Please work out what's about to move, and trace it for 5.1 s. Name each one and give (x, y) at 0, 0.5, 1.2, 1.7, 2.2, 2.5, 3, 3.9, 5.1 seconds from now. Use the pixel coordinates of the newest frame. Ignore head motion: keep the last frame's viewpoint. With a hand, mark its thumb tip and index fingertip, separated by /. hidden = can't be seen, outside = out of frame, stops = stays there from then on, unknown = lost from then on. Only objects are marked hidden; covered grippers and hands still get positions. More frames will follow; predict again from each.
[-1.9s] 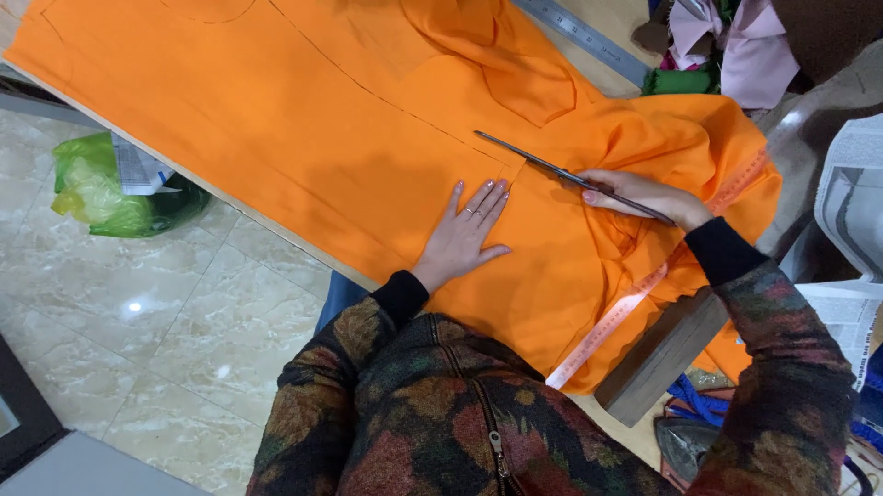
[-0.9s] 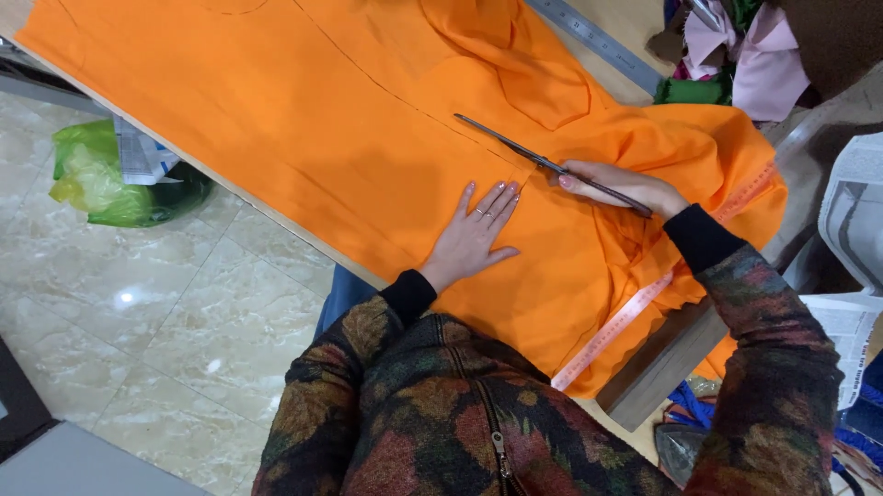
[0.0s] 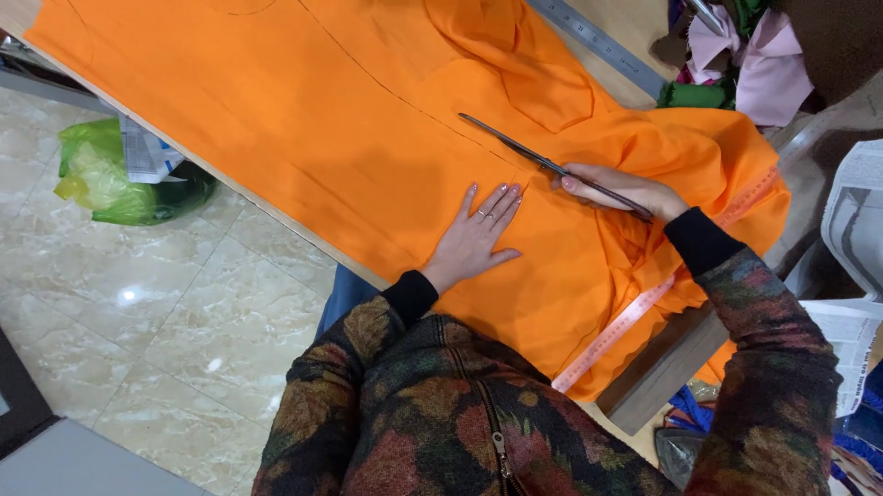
large metal tailor's scissors: (550, 165) (551, 166) (551, 164) (547, 161) (528, 149) (517, 144) (503, 135) (468, 126) (428, 108)
left hand: (523, 255)/(522, 198) (524, 254)/(521, 199) (523, 255)/(522, 198) (523, 254)/(522, 198) (522, 254)/(521, 198) (521, 254)/(519, 197) (518, 254)/(519, 198) (515, 255)/(514, 197) (473, 250)/(490, 216)
right hand: (554, 174)/(560, 192) (553, 176)/(568, 193) (557, 172)/(560, 188) (550, 173)/(564, 189) (532, 159)/(550, 177) (512, 151)/(534, 166) (499, 150)/(523, 161) (461, 135)/(488, 158) (419, 114)/(447, 142)

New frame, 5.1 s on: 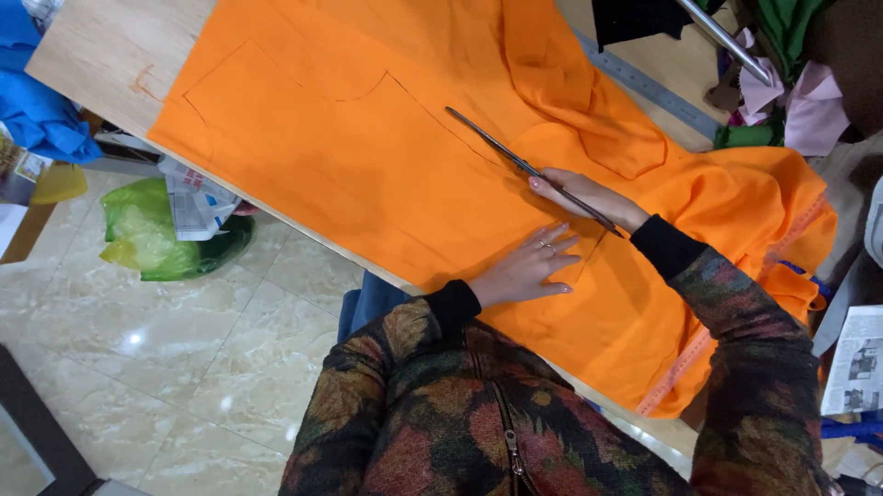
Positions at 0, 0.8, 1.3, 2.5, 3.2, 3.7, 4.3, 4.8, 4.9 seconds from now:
large metal tailor's scissors: (528, 169) (501, 151) (484, 141) (463, 123) (562, 147) (596, 150) (598, 142) (640, 274) (651, 260)
orange fabric with pattern markings: (490, 179) (490, 179) (490, 179) (490, 179) (490, 179) (479, 161) stops
left hand: (572, 290)/(582, 257) (517, 263)/(528, 215) (516, 263)/(528, 214) (515, 262)/(528, 214) (515, 265)/(525, 216) (515, 265)/(526, 217) (507, 214)/(492, 161) (506, 213)/(499, 166) (505, 213)/(498, 166)
right hand: (527, 178)/(542, 196) (503, 156)/(516, 183) (483, 145)/(501, 170) (460, 125)/(473, 150) (552, 165)/(564, 177) (584, 166)/(601, 170) (588, 164)/(605, 163) (620, 291)/(644, 295) (643, 281)/(652, 282)

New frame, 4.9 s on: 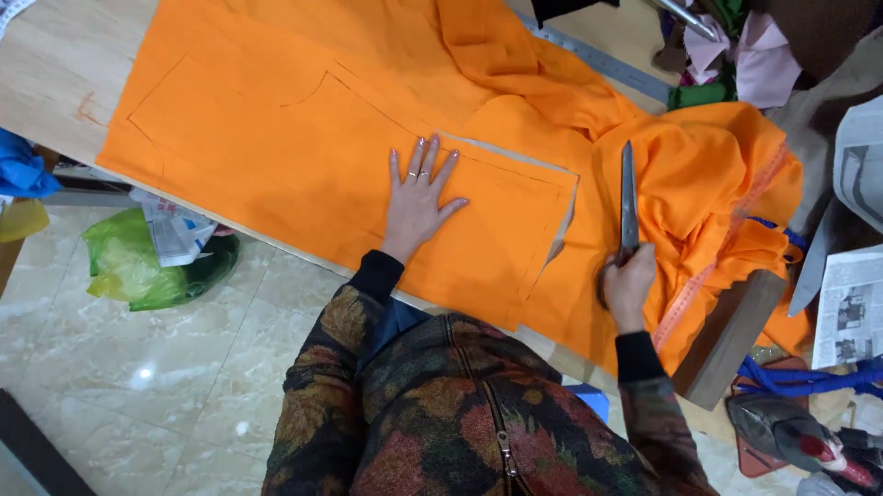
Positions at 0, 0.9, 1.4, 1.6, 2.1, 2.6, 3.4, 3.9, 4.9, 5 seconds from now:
large metal tailor's scissors: (628, 231) (637, 92) (611, 120) (561, 98) (529, 43) (500, 34) (623, 252) (668, 211) (653, 242) (646, 249)
orange fabric with pattern markings: (448, 154) (447, 142) (448, 142) (430, 150) (426, 136) (422, 132) (423, 145) stops
left hand: (469, 199)/(457, 152) (472, 202)/(458, 154) (431, 160)/(423, 126) (267, 47)/(247, 12) outside outside (326, 91)/(309, 40) (504, 300)/(522, 260) (575, 245)/(571, 204) (571, 241)/(568, 209)
right hand: (622, 253)/(630, 253) (647, 116)/(647, 111) (596, 152)/(621, 138) (560, 121)/(583, 89) (531, 76)/(531, 69) (500, 51)/(505, 40) (588, 259)/(625, 261) (638, 233)/(679, 214) (693, 251)/(651, 248) (683, 259)/(642, 258)

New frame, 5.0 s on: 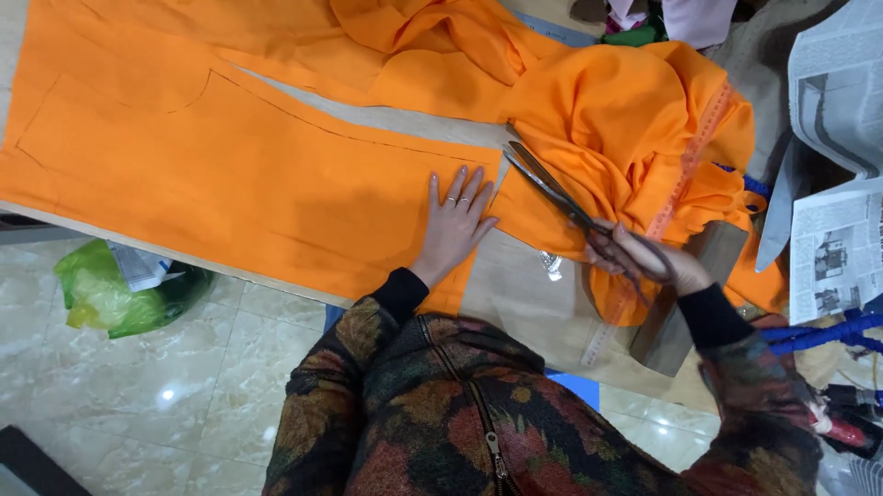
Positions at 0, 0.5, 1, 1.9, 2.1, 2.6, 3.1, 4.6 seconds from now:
large metal tailor's scissors: (579, 216) (528, 264) (490, 253) (476, 237) (477, 239) (530, 242) (580, 194) (579, 171)
left hand: (501, 217)/(493, 183) (487, 192)/(484, 189) (473, 190)/(476, 188) (472, 189)/(474, 185) (473, 189)/(476, 185) (488, 202)/(481, 190) (504, 217)/(499, 197) (506, 214)/(501, 191)
right hand: (614, 223)/(581, 227) (558, 283)/(515, 266) (503, 273)/(482, 256) (475, 249)/(468, 239) (477, 249)/(459, 250) (548, 250)/(523, 270) (604, 205)/(581, 198) (592, 192)/(575, 168)

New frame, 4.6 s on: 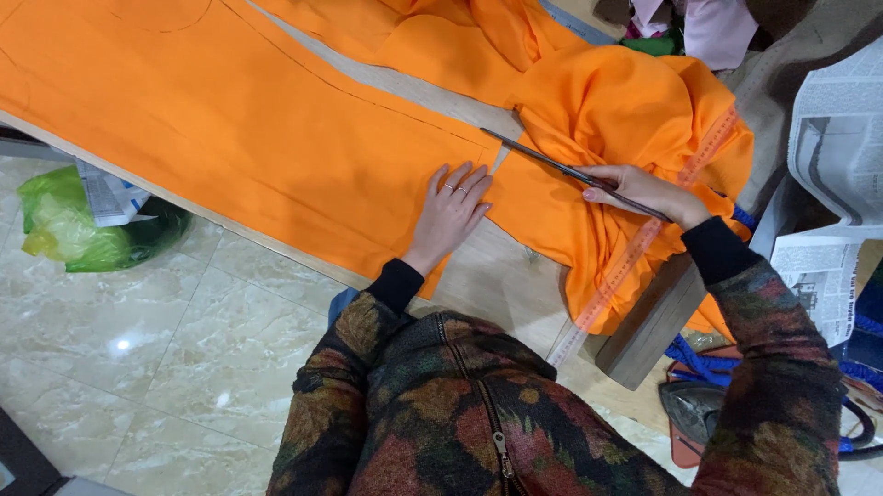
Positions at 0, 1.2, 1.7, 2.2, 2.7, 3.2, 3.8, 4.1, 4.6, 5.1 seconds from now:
large metal tailor's scissors: (571, 172) (566, 170) (556, 168) (557, 167) (552, 165) (602, 72) (554, 74) (575, 88) (620, 87) (605, 73)
orange fabric with pattern markings: (366, 110) (366, 110) (366, 110) (366, 110) (366, 110) (373, 107) (378, 108) (391, 114) (416, 117) (424, 124)
left hand: (493, 204)/(491, 179) (492, 203)/(491, 180) (492, 202)/(491, 178) (491, 202)/(490, 178) (491, 203)/(491, 179) (486, 207)/(482, 175) (463, 209)/(463, 178) (483, 224)/(484, 195) (513, 235)/(517, 207) (528, 240)/(526, 206)
right hand: (581, 195)/(568, 170) (571, 187)/(560, 176) (564, 186)/(555, 170) (564, 182)/(555, 172) (561, 182)/(554, 173) (580, 99)/(621, 88) (570, 100)/(573, 76) (595, 112)/(594, 90) (638, 112)/(640, 94) (615, 98)/(623, 81)

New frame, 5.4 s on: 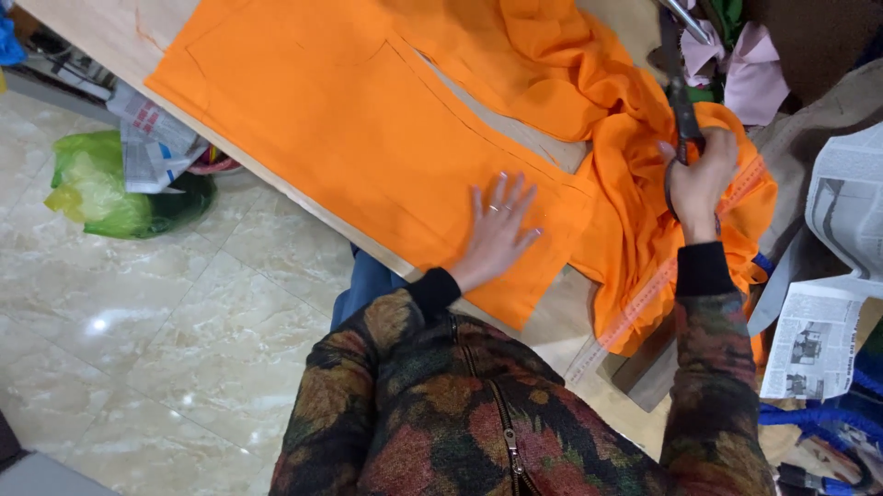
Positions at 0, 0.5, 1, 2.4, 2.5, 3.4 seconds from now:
large metal tailor's scissors: (684, 118) (580, 157) (337, 227) (48, 160) (55, 159) (106, 172)
orange fabric with pattern markings: (472, 138) (440, 150) stops
left hand: (540, 230)/(534, 187) (325, 107)/(313, 61) (160, 42)/outside (112, 90)/(156, 98) (109, 92)/(156, 99) (139, 84)/(185, 96)
right hand: (659, 142)/(694, 143) (552, 186)/(581, 178) (309, 260)/(336, 240) (2, 156)/(78, 170) (11, 158)/(78, 169) (67, 179)/(121, 181)

